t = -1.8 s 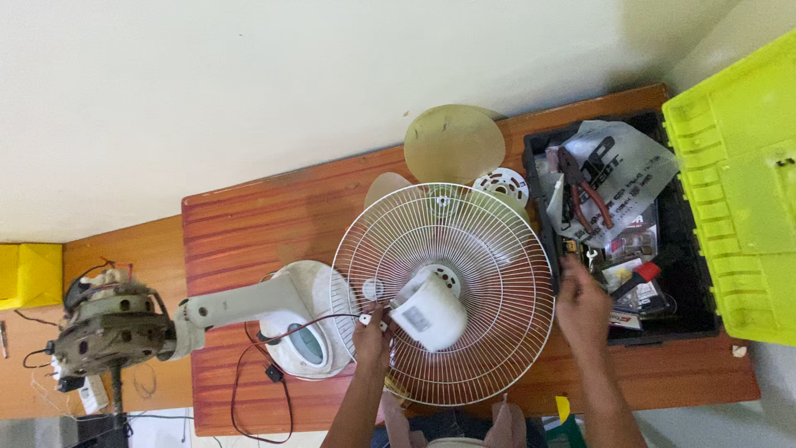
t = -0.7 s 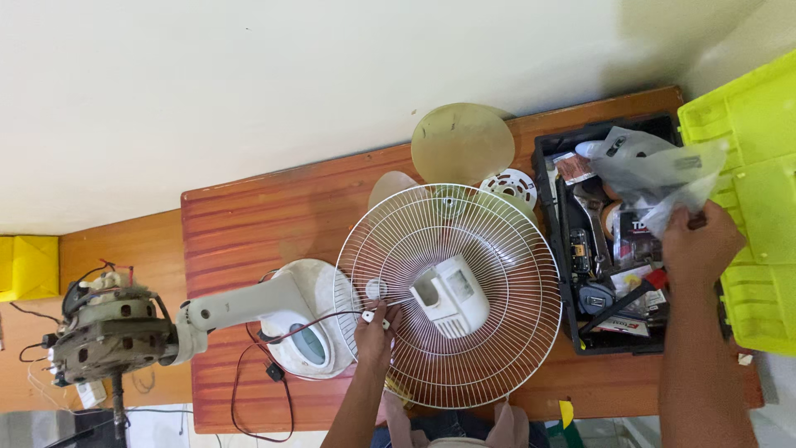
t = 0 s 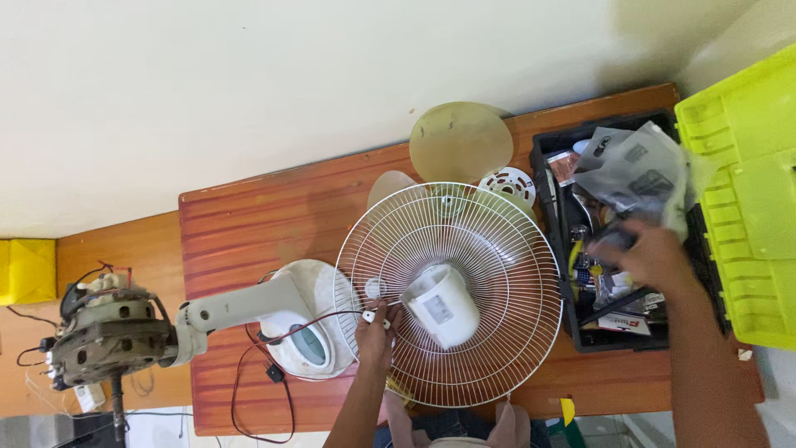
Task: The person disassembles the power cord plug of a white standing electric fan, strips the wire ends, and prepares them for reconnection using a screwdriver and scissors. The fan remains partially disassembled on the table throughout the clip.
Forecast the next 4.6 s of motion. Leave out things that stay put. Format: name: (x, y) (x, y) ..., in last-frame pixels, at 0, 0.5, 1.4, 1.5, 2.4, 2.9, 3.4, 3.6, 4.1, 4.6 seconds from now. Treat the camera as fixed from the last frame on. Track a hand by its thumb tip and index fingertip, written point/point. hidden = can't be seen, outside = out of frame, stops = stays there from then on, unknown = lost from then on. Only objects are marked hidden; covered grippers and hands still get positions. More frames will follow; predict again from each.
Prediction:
white inline switch on red-black cord: (374, 319) (375, 319) (380, 327) (382, 326) (376, 349) (383, 335) (399, 318) (410, 315) (378, 378) (332, 403)
screwdriver with red-white striped handle: hidden hidden hidden hidden (721, 279) (694, 281) (662, 283) (561, 302) (402, 412) (352, 422)
black stick tool with red end: (617, 305) (622, 306) (631, 266) stops
left hand: (381, 306)/(381, 303) (381, 307)/(382, 303) (392, 312)/(381, 304) (390, 316)/(376, 306) (372, 344)/(375, 323) (380, 328)/(386, 309) (405, 321)/(399, 302) (410, 333)/(410, 311) (366, 410)/(375, 390) (293, 409)/(304, 396)
right hand: (590, 256)/(607, 251) (654, 305)/(628, 266) (597, 287)/(590, 266) (594, 282)/(585, 261) (763, 269)/(745, 260) (598, 271)/(603, 274) (646, 264)/(653, 264) (561, 302)/(560, 296) (425, 396)/(422, 357) (400, 430)/(400, 408)

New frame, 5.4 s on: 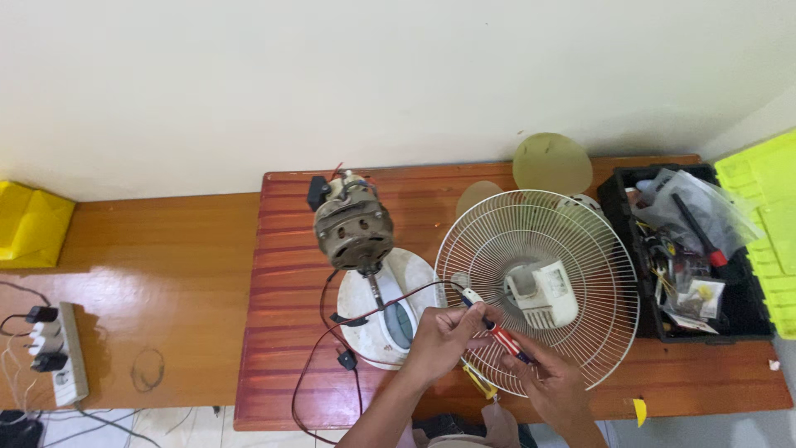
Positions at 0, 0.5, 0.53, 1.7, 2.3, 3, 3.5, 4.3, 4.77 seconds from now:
white inline switch on red-black cord: (474, 300) (473, 292) (473, 292) (312, 321) (368, 333) (379, 297) (361, 242) (347, 290) (348, 287)
screwdriver with red-white striped handle: (499, 335) (542, 329) (542, 328) (366, 352) (429, 340) (452, 296) (451, 306) (401, 298) (402, 303)
white fan stand with exposed motor: (371, 274) (371, 274) (371, 274) (371, 274) (371, 274) (374, 265) (352, 212) (334, 209) (334, 209)
left hand: (480, 308)/(497, 316) (485, 294)/(460, 288) (485, 293)/(460, 288) (314, 334)/(316, 297) (373, 343)/(373, 311) (393, 291)/(358, 281) (373, 238)/(331, 211) (347, 304)/(340, 262) (351, 304)/(343, 264)
right hand: (512, 362)/(512, 335) (546, 348)/(539, 328) (545, 349)/(538, 328) (376, 375)/(368, 345) (441, 357)/(428, 336) (453, 305)/(452, 292) (453, 317)/(455, 300) (419, 315)/(412, 296) (426, 330)/(405, 309)

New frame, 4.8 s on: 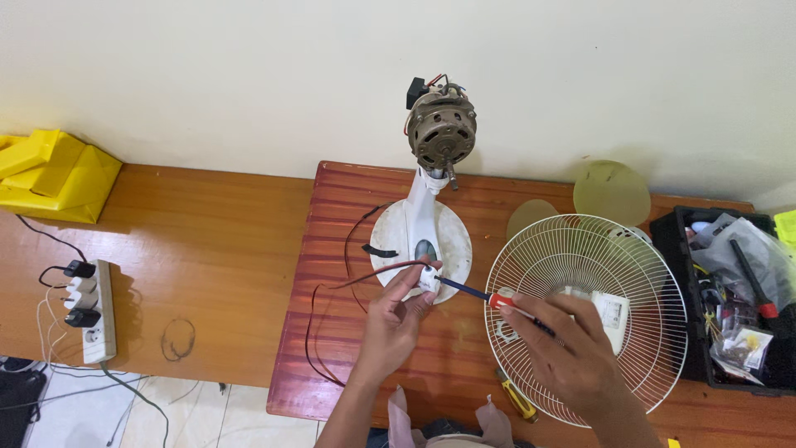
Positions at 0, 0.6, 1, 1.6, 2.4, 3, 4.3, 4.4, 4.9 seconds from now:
white inline switch on red-black cord: (428, 280) (438, 280) (432, 283) (425, 292) (430, 298) (425, 298) (431, 296) (433, 296) (436, 309)
screwdriver with red-white striped handle: (496, 301) (500, 316) (482, 309) (484, 319) (494, 303) (489, 305) (491, 312) (497, 311) (471, 307)
left hand: (429, 297)/(426, 257) (426, 295)/(439, 263) (418, 305)/(437, 265) (417, 307)/(431, 272) (431, 313)/(429, 278) (426, 311)/(426, 276) (433, 309)/(431, 276) (434, 308)/(432, 276) (431, 320)/(437, 288)
right hand: (515, 330)/(505, 307) (509, 315)/(491, 324) (491, 335)/(483, 302) (488, 332)/(477, 300) (512, 306)/(526, 256) (508, 290)/(506, 267) (491, 323)/(483, 300) (493, 321)/(486, 301) (447, 308)/(448, 305)

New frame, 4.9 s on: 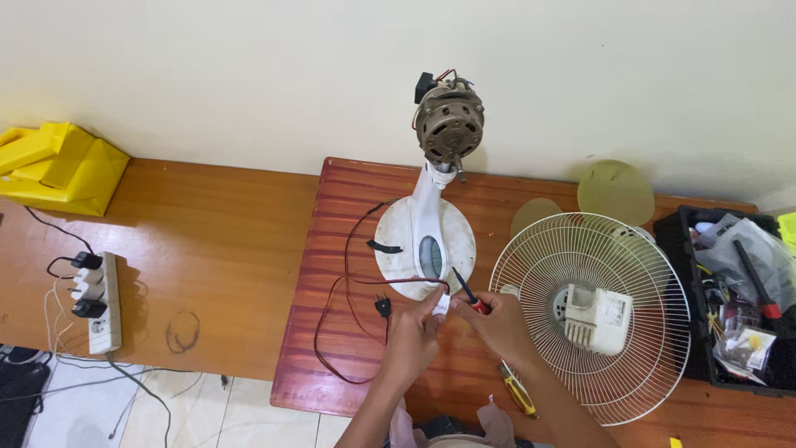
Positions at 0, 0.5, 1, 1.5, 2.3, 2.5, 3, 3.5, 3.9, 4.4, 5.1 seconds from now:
white inline switch on red-black cord: (442, 305) (418, 309) (401, 297) (399, 287) (409, 288) (411, 290) stops
screwdriver with red-white striped handle: (476, 304) (451, 313) (460, 316) (459, 329) (460, 329) (460, 325) (472, 323) (470, 318) stops
left hand: (437, 316)/(443, 284) (420, 316)/(420, 291) (400, 305)/(398, 276) (399, 297)/(393, 266) (403, 298)/(407, 268) (403, 302)/(410, 269) (413, 303)/(412, 278) stops
right hand: (452, 305)/(453, 302) (443, 315)/(449, 320) (466, 332)/(468, 307) (464, 342)/(465, 322) (460, 325)/(456, 331) (457, 337)/(455, 312) (471, 319)/(476, 286) (480, 311)/(480, 282) (483, 304)/(491, 270) (479, 309)/(486, 268) (477, 309)/(487, 276)

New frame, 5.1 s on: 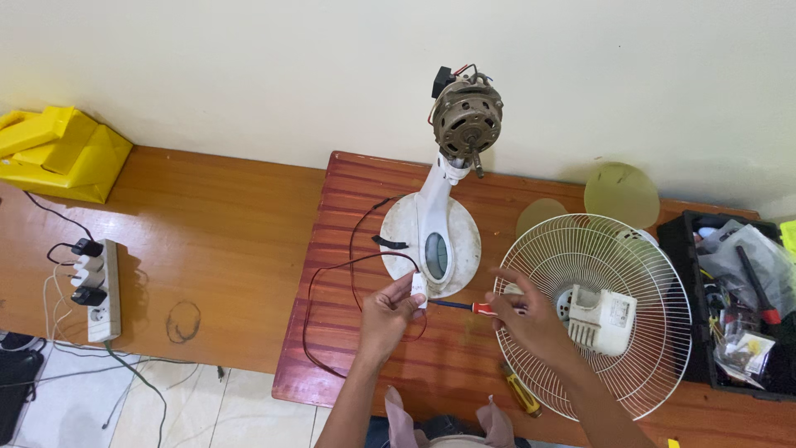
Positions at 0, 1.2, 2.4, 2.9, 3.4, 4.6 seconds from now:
white inline switch on red-black cord: (419, 289) (421, 289) (420, 299) (412, 305) (415, 311) (428, 299)
left hand: (422, 296)/(418, 271) (424, 297)/(420, 273) (425, 303)/(420, 285) (414, 313)/(411, 293) (416, 318)/(413, 299) (418, 301)/(423, 281)
right hand: (485, 304)/(495, 272) (490, 319)/(486, 292) (453, 304)/(456, 312) (453, 311)/(459, 318) (455, 311)/(462, 321) (454, 309)/(445, 308)

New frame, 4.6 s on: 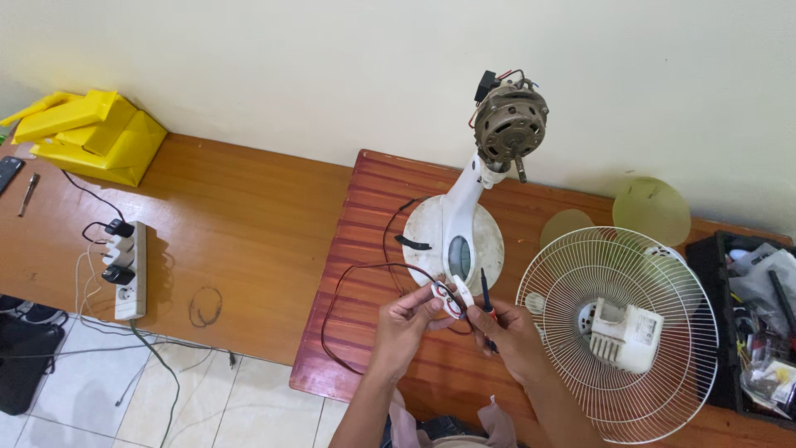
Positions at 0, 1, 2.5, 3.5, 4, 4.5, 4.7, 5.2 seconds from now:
white inline switch on red-black cord: (448, 299) (441, 306) (448, 307) (451, 319) (452, 319) (452, 317) (453, 314) (439, 316)
screwdriver with red-white striped handle: (490, 314) (475, 328) (503, 324) (512, 343) (513, 343) (512, 339) (513, 336) (504, 339)
left hand: (439, 301)/(444, 281) (435, 313)/(435, 288) (428, 322)/(419, 290) (430, 325)/(427, 297) (429, 323)/(426, 294) (451, 335)/(424, 298) (454, 334)/(426, 292) (436, 328)/(419, 287)
right hand: (474, 311)/(464, 310) (459, 329)/(462, 331) (473, 324)/(468, 308) (471, 342)/(471, 315) (470, 341)/(470, 314) (473, 340)/(471, 328) (479, 335)/(474, 324) (465, 343)/(473, 300)

